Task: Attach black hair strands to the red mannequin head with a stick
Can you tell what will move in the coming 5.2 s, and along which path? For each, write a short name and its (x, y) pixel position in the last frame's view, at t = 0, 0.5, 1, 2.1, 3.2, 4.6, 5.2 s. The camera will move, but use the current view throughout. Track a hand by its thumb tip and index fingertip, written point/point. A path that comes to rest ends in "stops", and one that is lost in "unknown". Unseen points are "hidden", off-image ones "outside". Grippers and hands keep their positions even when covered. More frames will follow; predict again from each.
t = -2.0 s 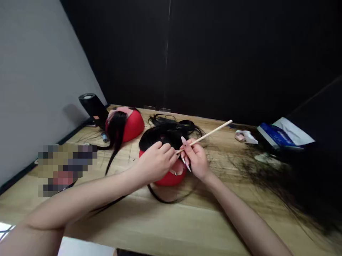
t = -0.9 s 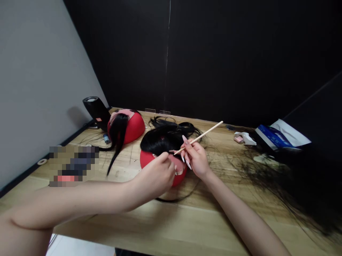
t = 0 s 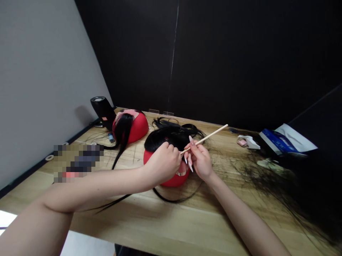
long thin black hair bundle: (128, 196) (119, 202) (124, 198) (119, 198) hidden hidden hidden
left hand: (177, 160)/(173, 160) (175, 168)/(172, 168) (181, 181)/(174, 184) (185, 180)/(179, 184) (183, 179)/(176, 184) (184, 186)/(174, 190) (184, 185)/(175, 190)

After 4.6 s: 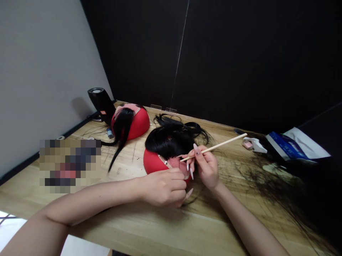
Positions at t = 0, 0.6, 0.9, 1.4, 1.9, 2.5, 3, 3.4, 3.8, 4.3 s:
long wooden stick: (213, 147) (212, 144) (212, 143) (218, 144) (221, 142) (232, 133) (256, 133) (288, 140) (316, 153) (289, 174)
long thin black hair bundle: hidden hidden hidden hidden (110, 206) (112, 204) (112, 204) (114, 203) (116, 202) (127, 193)
left hand: (188, 194)/(177, 197) (188, 192)/(178, 197) (188, 191)/(178, 196) (188, 192)/(178, 195) (187, 190)/(177, 192) (184, 191)/(174, 192) (183, 191)/(173, 193) (182, 193)/(171, 195) (181, 189)/(172, 191) (173, 172)/(167, 176)
right hand: (196, 150)/(191, 157) (195, 147)/(192, 156) (194, 146)/(194, 155) (197, 146)/(199, 156) (199, 144)/(200, 153) (220, 132)/(217, 140) (245, 126)/(241, 137) (265, 130)/(260, 142) (297, 136)/(291, 148) (266, 131)/(251, 133)

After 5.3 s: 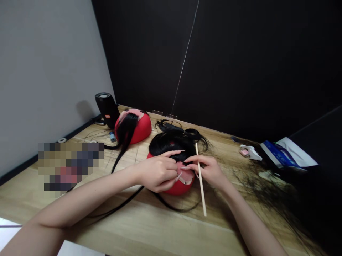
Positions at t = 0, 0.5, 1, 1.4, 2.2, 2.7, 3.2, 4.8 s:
long wooden stick: (200, 178) (198, 174) (204, 161) (242, 156) (211, 200) (318, 192) (313, 183) (257, 176)
long thin black hair bundle: (134, 196) (133, 196) (137, 192) (138, 182) (141, 194) (140, 182) (144, 182) (137, 187)
left hand: (176, 178)/(170, 183) (176, 178)/(169, 182) (174, 161)/(166, 170) (172, 151)/(165, 164) (162, 141)/(143, 162) (160, 132)/(145, 151) (160, 138)/(147, 160) (148, 142)/(133, 165)
right hand: (186, 164)/(185, 163) (193, 159)/(193, 163) (196, 152)/(200, 155) (227, 143)/(228, 137) (191, 164)/(186, 168) (267, 155)/(261, 155) (284, 157)/(278, 148) (235, 154)/(233, 146)

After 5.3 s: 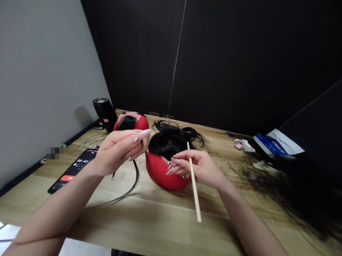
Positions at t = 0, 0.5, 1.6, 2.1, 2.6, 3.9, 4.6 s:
long wooden stick: (193, 181) (236, 166) (289, 155) (258, 148) (218, 168) (225, 158) (218, 147)
long thin black hair bundle: (137, 176) (135, 171) (140, 170) (140, 183) (147, 220) (150, 196) (150, 195)
left hand: (141, 135)/(125, 157) (146, 132)/(133, 150) (151, 129)/(143, 149) (160, 150)/(139, 177) (186, 217)/(161, 217) (176, 170)/(169, 176) (176, 171)/(168, 177)
right hand: (174, 161)/(172, 160) (211, 143)/(210, 144) (282, 150)/(281, 151) (245, 129)/(242, 137) (205, 149)/(184, 148) (191, 150)/(190, 159) (187, 151)/(188, 161)

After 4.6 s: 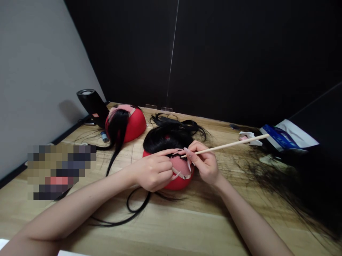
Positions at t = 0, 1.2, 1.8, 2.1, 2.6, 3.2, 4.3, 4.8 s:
long wooden stick: (225, 146) (229, 154) (224, 142) (225, 148) (227, 149) (230, 153) (219, 140) (218, 139)
left hand: (174, 174)/(165, 181) (174, 174)/(165, 181) (175, 175)/(165, 181) (174, 175)/(165, 181) (174, 174)/(165, 181) (174, 175)/(165, 181) (174, 175)/(165, 181) (179, 160)/(176, 164)
right hand: (187, 151)/(188, 161) (188, 155)/(188, 165) (193, 148)/(187, 160) (191, 151)/(187, 159) (191, 152)/(187, 161) (190, 155)/(187, 162) (194, 145)/(189, 155) (194, 144)/(190, 152)

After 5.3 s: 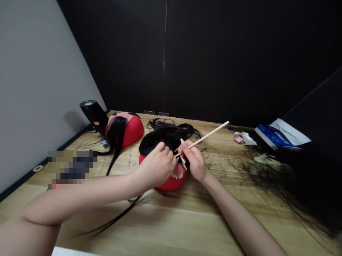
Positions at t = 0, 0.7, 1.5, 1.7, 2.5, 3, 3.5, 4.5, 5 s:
long wooden stick: (202, 139) (198, 140) (194, 140) (195, 140) (196, 141) (198, 141) (197, 141) (195, 140) (195, 138)
long thin black hair bundle: (133, 204) (107, 225) (120, 208) (121, 207) (120, 209) (119, 210) (114, 214) (111, 216) (112, 216)
left hand: (172, 159)/(168, 164) (175, 195)/(170, 195) (181, 192)/(171, 200) (182, 191)/(171, 199) (183, 192)/(172, 200) (182, 193)/(172, 199) (181, 200)/(170, 205) (178, 213)/(166, 217) (178, 213)/(167, 215)

